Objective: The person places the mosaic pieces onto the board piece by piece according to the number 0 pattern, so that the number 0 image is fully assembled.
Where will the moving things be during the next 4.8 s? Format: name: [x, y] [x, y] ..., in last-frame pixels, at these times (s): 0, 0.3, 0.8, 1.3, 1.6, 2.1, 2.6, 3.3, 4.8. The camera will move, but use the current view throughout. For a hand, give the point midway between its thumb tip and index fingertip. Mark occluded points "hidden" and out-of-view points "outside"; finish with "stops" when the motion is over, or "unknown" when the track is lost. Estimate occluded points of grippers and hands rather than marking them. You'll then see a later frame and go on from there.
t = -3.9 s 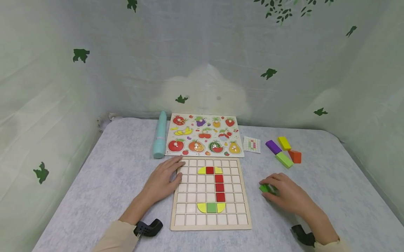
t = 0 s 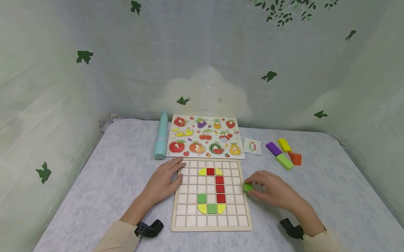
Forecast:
green square mosaic tile: [248, 188] [229, 185] [204, 188] stops
green square mosaic tile: [276, 187] [276, 187] [276, 187] [276, 187] [276, 187] [276, 186] [276, 186] [272, 186] [202, 180]
right hand: [240, 190] [222, 186] [196, 190] [202, 189] [219, 186] [247, 185] [265, 187] [263, 187] [195, 180]

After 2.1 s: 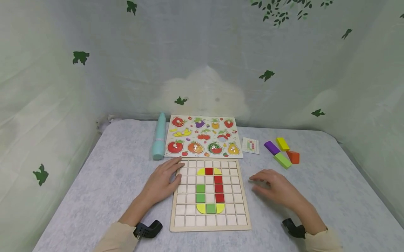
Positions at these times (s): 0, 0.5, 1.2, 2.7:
green square mosaic tile: [274, 185] [274, 185] [270, 185] [201, 180]
right hand: [245, 185] [263, 186] [262, 186] [194, 180]

